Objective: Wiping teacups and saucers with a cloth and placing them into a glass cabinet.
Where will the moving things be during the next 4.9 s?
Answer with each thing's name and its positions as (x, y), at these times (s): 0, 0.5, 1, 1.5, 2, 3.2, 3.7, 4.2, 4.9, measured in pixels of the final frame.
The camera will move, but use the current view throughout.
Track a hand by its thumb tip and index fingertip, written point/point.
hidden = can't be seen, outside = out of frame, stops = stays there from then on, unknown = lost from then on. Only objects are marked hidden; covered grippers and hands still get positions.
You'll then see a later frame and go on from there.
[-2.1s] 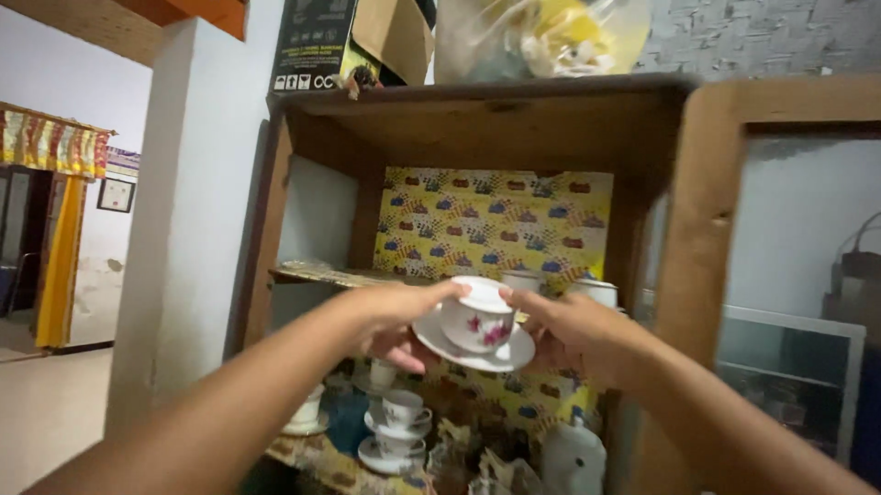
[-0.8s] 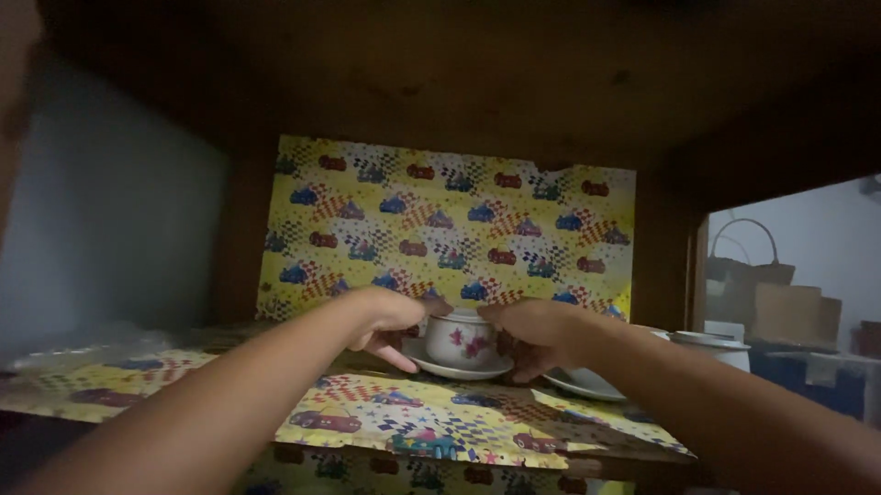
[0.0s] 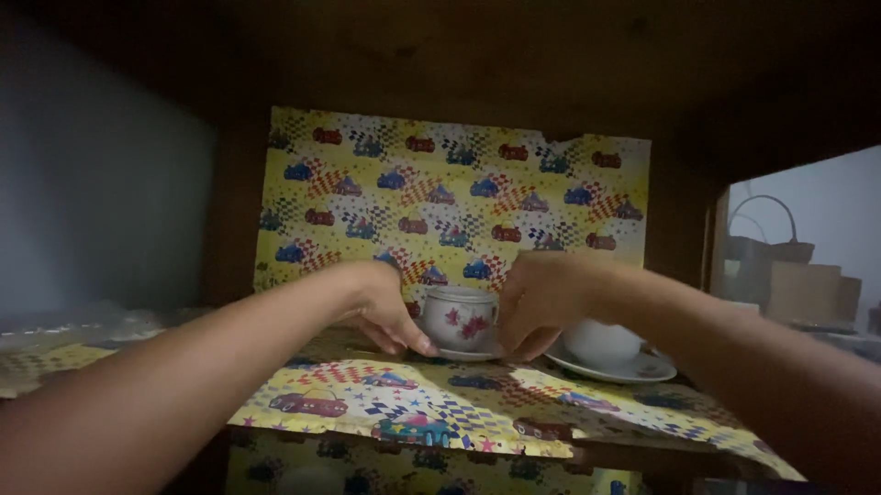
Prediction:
pink-flowered lidded teacup and saucer set: (458, 320) (445, 316) (356, 318) (299, 332) (305, 313) (170, 329) hidden hidden hidden
left hand: (429, 353)/(394, 330) (418, 342)/(411, 332) (334, 340)/(305, 329) (246, 323)/(235, 316) (206, 376)/(201, 366) (340, 347)/(343, 311) outside unknown
right hand: (502, 345)/(510, 349) (485, 355)/(479, 345) (390, 350)/(393, 350) (336, 350)/(339, 352) (341, 344)/(349, 336) (376, 380)/(385, 350) unknown

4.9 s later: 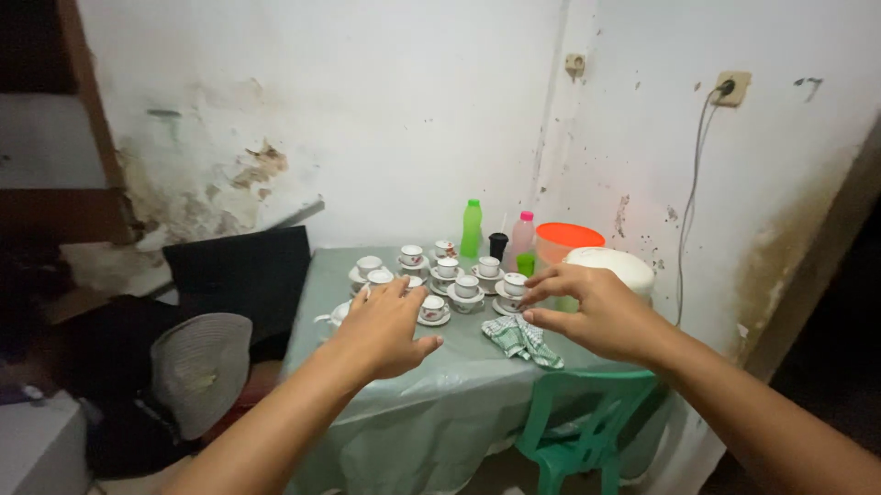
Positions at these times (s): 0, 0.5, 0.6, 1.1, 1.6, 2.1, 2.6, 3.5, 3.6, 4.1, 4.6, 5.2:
green and white checked cloth: (520, 340) (520, 340) (520, 340) (506, 374) (496, 398) (487, 312) (458, 296) (459, 282) (458, 277) (457, 279) (455, 295) (490, 325)
white cup lid with orange flower: (467, 281) (467, 281) (467, 281) (467, 281) (462, 296) (452, 296) (442, 282) hidden hidden hidden hidden hidden
left hand: (437, 345)/(420, 289) (460, 319)/(450, 290) (459, 312)/(452, 288) (462, 297)/(456, 278) (469, 310)/(463, 290) (451, 291)/(451, 297) (434, 278)/(454, 285) (447, 281)/(452, 287) (445, 277)/(454, 280) (440, 277)/(456, 281) (435, 274)/(447, 274) (451, 318)/(457, 323)
right hand: (529, 320)/(522, 304) (510, 297)/(508, 291) (499, 301)/(499, 296) unknown

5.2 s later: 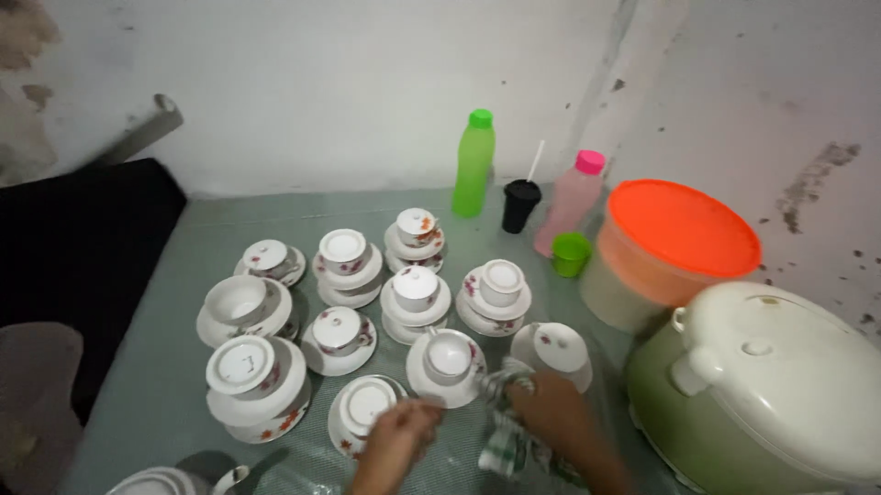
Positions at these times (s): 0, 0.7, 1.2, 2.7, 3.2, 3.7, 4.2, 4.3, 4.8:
green and white checked cloth: (507, 419) (498, 411) (474, 383) (443, 368) (482, 357) (468, 395) (409, 346) (416, 335) (427, 355)
white cup lid with orange flower: hidden (443, 453) hidden (420, 463) stops
white teacup with orange flowers: (447, 356) (447, 356) (452, 346) (410, 336) (415, 357) (438, 361) (427, 365) (425, 366) (415, 369)
left hand: (422, 406)/(437, 407) (458, 486)/(452, 433) (467, 487)/(459, 432) (427, 339)/(415, 318) (410, 319)/(422, 340) (434, 323)/(459, 321) (454, 371)/(447, 344) (468, 382)/(432, 328) (443, 377)/(378, 295)
right hand: (503, 394)/(512, 405) (495, 378)/(511, 389) (459, 347)/(487, 346) (434, 366)/(428, 359) (431, 411)/(429, 392) (448, 331)/(437, 341) (424, 350)/(430, 339) (424, 342)/(438, 325) (431, 377)/(433, 353)

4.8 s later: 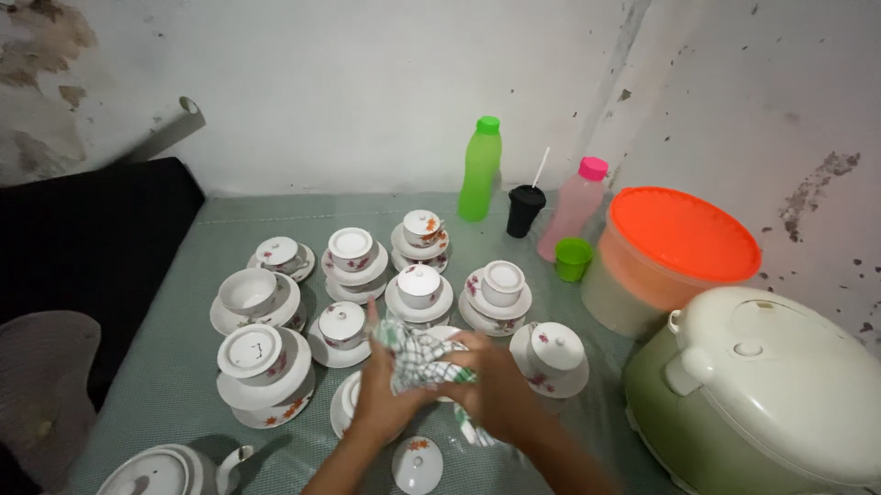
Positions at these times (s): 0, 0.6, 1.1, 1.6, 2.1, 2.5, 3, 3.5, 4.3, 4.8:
green and white checked cloth: (429, 366) (420, 355) (466, 380) (461, 377) (425, 375) (460, 397) (511, 478) (477, 450) (485, 449) (464, 476)
white teacup with orange flowers: (417, 380) (428, 363) (435, 351) (412, 348) (403, 367) (396, 382) (331, 458) (324, 491) outside outside
white saucer with pink flowers: (458, 368) (458, 368) (458, 368) (458, 368) (458, 368) (458, 368) (458, 368) (436, 378) (415, 401) (371, 439)
left hand: (444, 389)/(384, 305) (395, 332)/(425, 337) (397, 317)/(427, 319) (387, 308)/(424, 315) (380, 347)/(427, 341) (373, 357)/(415, 356) (336, 436)/(337, 444) (362, 478)/(325, 477) outside/(309, 465) (276, 415)/(379, 354)
right hand: (432, 388)/(435, 364) (424, 383)/(441, 365) (467, 328)/(467, 325) (469, 336)/(454, 339) (436, 420)/(418, 371) (463, 416)/(463, 405) (474, 411)/(502, 433) (463, 405)/(455, 397) (455, 393)/(447, 406) (451, 438)/(423, 418)

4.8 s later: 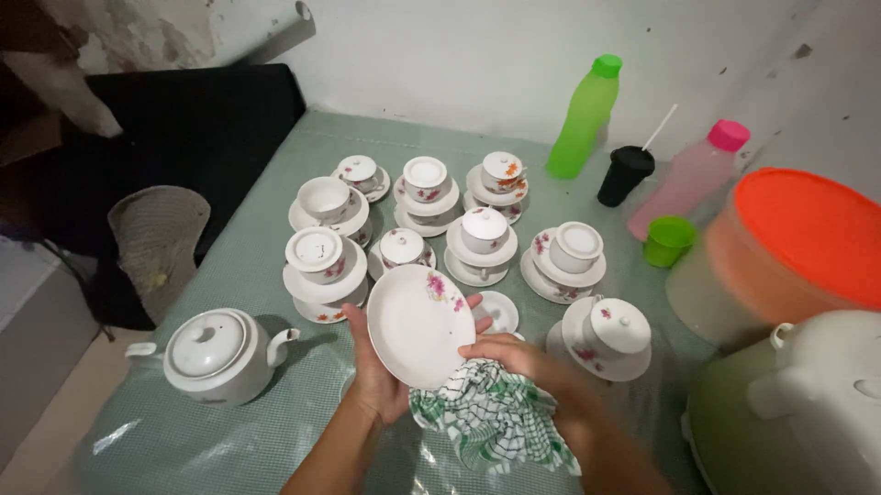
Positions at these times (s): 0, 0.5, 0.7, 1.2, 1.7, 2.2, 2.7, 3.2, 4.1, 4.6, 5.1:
green and white checked cloth: (493, 417) (493, 328) (500, 315) (520, 293) (518, 281) (507, 254) (539, 341) (517, 241) (579, 324) (490, 273) (539, 397)
white saucer with pink flowers: (420, 326) (460, 349) (466, 336) (445, 298) (462, 304) (450, 289) (504, 294) (512, 292) (493, 325) (451, 269) (460, 274)
left hand: (336, 302)/(438, 278) (438, 298)/(479, 309) (476, 291)/(496, 319) (414, 252)/(475, 273) (439, 266)/(483, 282) (437, 243)/(492, 272) (481, 287)/(487, 269) (501, 338)/(510, 291) (488, 309)/(493, 303) (451, 264)/(450, 257) (457, 277)/(441, 264)
right hand: (488, 379)/(465, 353) (491, 308)/(496, 310) (485, 309)/(487, 299) (515, 336)/(510, 301) (505, 341)/(491, 315) (443, 339)/(476, 299) (560, 292)/(538, 308) (490, 313)/(493, 275) (536, 297)/(533, 312) (455, 348)/(465, 297) (533, 367)/(548, 344)

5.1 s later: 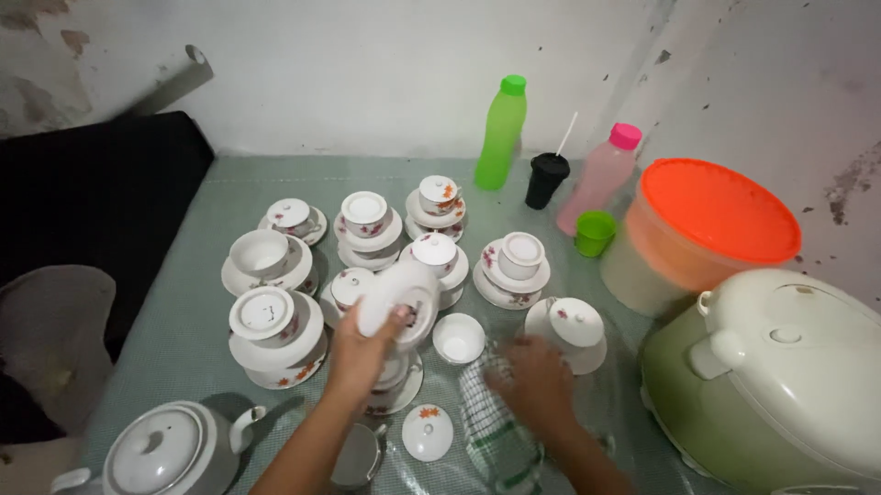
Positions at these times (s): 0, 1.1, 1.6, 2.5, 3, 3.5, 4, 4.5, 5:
green and white checked cloth: (496, 419) (443, 470) (443, 470) (443, 470) (443, 470) (443, 470) (443, 470) (443, 470) hidden
white teacup with orange flowers: (354, 455) (354, 455) (359, 464) (348, 407) (345, 410) (332, 414) (260, 477) hidden hidden
white saucer with pink flowers: (401, 305) (312, 413) (286, 428) (359, 421) (353, 423) (343, 424) (289, 471) outside hidden
left hand: (399, 309)/(380, 298) (240, 423)/(288, 407) (209, 447)/(257, 426) (315, 405)/(338, 390) (300, 418)/(323, 404) (286, 432)/(311, 412) outside/(244, 458) outside unknown
right hand: (489, 378)/(499, 351) (399, 410)/(383, 391) outside/(367, 427) (373, 444)/(345, 361) (413, 356)/(416, 345) (430, 453)/(426, 395) (434, 378)/(436, 389) outside unknown

